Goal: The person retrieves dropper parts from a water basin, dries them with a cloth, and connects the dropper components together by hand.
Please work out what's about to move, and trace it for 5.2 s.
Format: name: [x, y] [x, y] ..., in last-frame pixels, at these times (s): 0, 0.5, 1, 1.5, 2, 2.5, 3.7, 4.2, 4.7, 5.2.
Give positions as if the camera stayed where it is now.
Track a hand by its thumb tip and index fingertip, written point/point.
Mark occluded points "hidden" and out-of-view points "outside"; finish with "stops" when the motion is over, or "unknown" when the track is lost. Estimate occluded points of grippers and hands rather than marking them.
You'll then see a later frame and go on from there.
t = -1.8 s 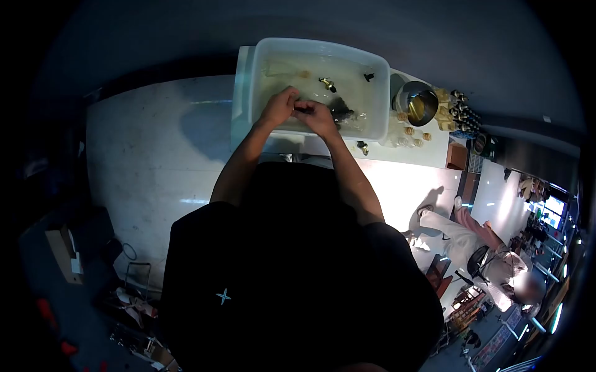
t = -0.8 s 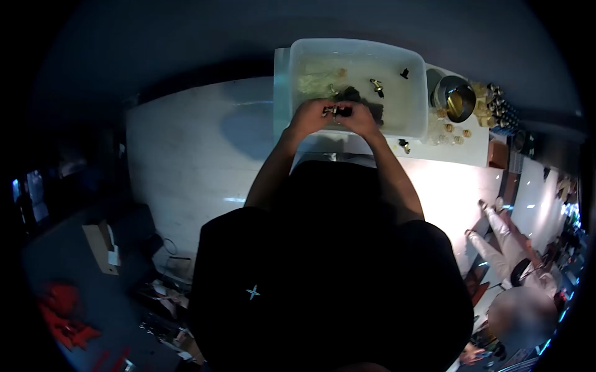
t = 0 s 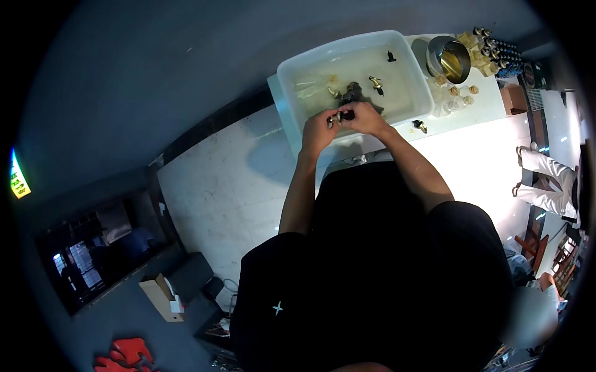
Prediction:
black and gold dropper top: [339, 117] [341, 116] [344, 107] [337, 107] [337, 103] [336, 108] [351, 109] [349, 112] [348, 113] [342, 112]
left hand: [337, 122]/[335, 112] [339, 122]/[336, 110] [339, 112]/[338, 104] [332, 100]/[333, 107] [328, 94]/[325, 106] [331, 99]/[323, 108] [336, 100]/[330, 111] [338, 102]/[329, 113] [336, 101]/[326, 113] [334, 99]/[326, 112]
right hand: [344, 122]/[342, 111] [344, 122]/[343, 111] [347, 112]/[346, 102] [342, 110]/[343, 102] [341, 95]/[346, 110] [340, 100]/[346, 111] [346, 111]/[348, 105] [345, 118]/[343, 107] [345, 117]/[343, 107] [344, 113]/[340, 105]

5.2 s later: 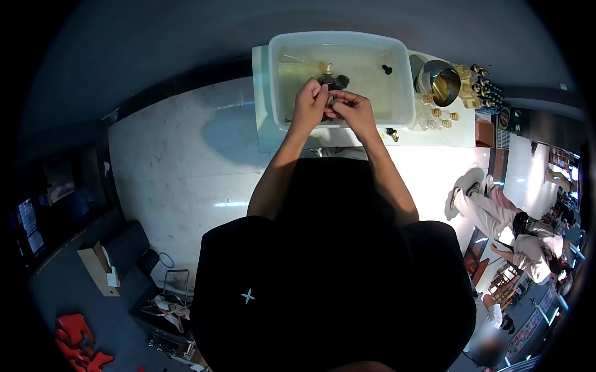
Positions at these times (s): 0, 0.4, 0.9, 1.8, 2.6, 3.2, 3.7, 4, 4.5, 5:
black and gold dropper top: [331, 101] [331, 101] [332, 102] [332, 102] [329, 102] [327, 103] [326, 106] [325, 106] [320, 103] [315, 99]
left hand: [327, 86]/[315, 97] [328, 87]/[317, 98] [328, 88]/[317, 98] [328, 88]/[317, 99] [324, 87]/[314, 99] [322, 89]/[313, 100] [321, 93]/[313, 101] [320, 92]/[313, 102] [314, 89]/[307, 101] [308, 85]/[300, 98]
right hand: [333, 103]/[330, 94] [335, 103]/[330, 95] [335, 104]/[331, 95] [337, 103]/[331, 95] [335, 103]/[332, 96] [332, 106]/[334, 103] [328, 109]/[331, 108] [328, 108]/[332, 107] [324, 104]/[320, 94] [323, 107]/[320, 93]

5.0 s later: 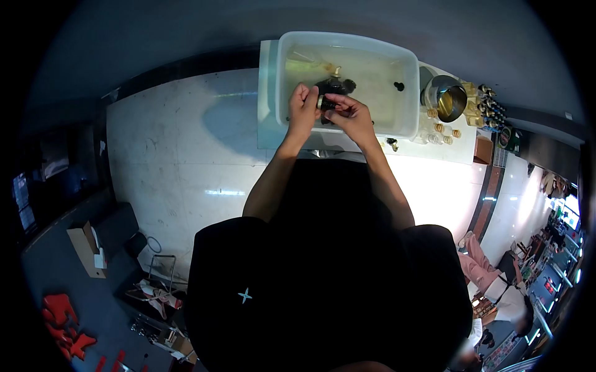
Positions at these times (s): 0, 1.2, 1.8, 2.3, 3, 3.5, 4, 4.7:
right hand: [328, 112]/[327, 97] [336, 115]/[343, 119] [337, 114]/[343, 118] [326, 110]/[332, 106] [338, 106]/[343, 106] [345, 110]/[347, 112] stops

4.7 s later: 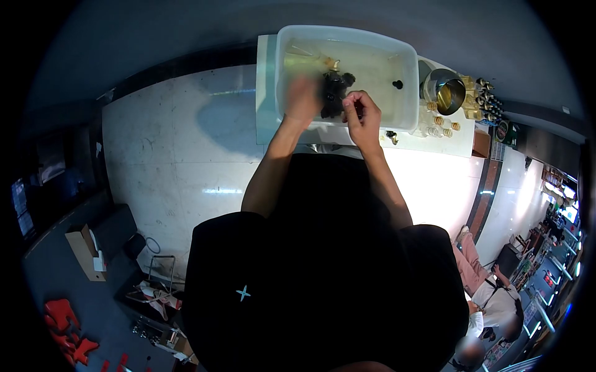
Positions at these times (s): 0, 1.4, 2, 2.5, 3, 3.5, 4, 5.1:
black and gold dropper top: [317, 94] [317, 93] [321, 95] [319, 92] [305, 88] [313, 87] [327, 91] [339, 89]
left hand: [322, 80]/[305, 91] [314, 80]/[300, 91] [317, 81]/[305, 92] [314, 81]/[306, 92] [307, 85]/[299, 94] [316, 81]/[316, 90] [320, 87]/[320, 85] [316, 76]/[336, 75]
right hand: [345, 100]/[347, 102] [352, 98]/[349, 100] [366, 100]/[356, 98] [361, 105]/[363, 98] [358, 113]/[359, 109] [354, 110]/[361, 108] [347, 80]/[335, 86] [335, 97]/[333, 84]

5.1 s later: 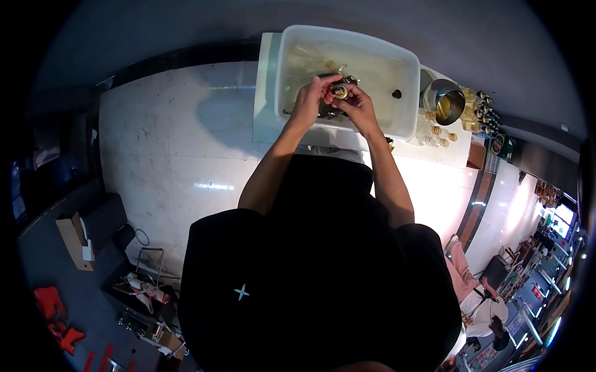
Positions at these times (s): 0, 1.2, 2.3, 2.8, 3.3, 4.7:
black and gold dropper top: [340, 92] [309, 79] [330, 85] [340, 78] [341, 86] [338, 87]
dark gray cloth: [330, 102] [331, 91] [345, 98] [351, 96] [361, 80] [362, 86]
left hand: [318, 78]/[338, 78] [300, 74]/[311, 75] [326, 77]/[336, 80] [337, 74]/[345, 76] [336, 80]/[340, 90] [335, 79]/[345, 87]
right hand: [335, 101]/[334, 87] [329, 107]/[331, 79] [351, 79]/[341, 85] [357, 81]/[350, 84] [357, 71]/[358, 68] [374, 75]/[364, 74]

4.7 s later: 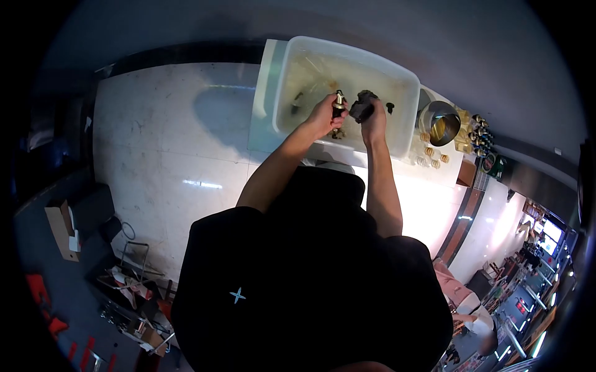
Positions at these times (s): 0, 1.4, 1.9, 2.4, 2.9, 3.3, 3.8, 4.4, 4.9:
black and gold dropper top: [338, 104] [337, 108] [337, 105] [334, 103] [337, 97] [344, 107] [344, 119] [342, 133] [342, 121]
dark gray cloth: [362, 106] [349, 110] [350, 114] [348, 114] [345, 108] [352, 112] [351, 119] [349, 131] [350, 121]
left hand: [336, 96]/[345, 105] [335, 90]/[335, 107] [327, 89]/[334, 100] [326, 91]/[338, 94] [334, 97]/[341, 88] [340, 104]/[346, 94] [346, 112]/[341, 111] [347, 125]/[334, 124] [344, 106]/[335, 114]
right hand: [375, 96]/[366, 94] [341, 107]/[349, 95] [365, 100]/[360, 95] [343, 109]/[352, 101] [331, 115]/[355, 89] [337, 116]/[348, 96] [337, 125]/[341, 111] [331, 140]/[334, 131] [331, 126]/[341, 112]

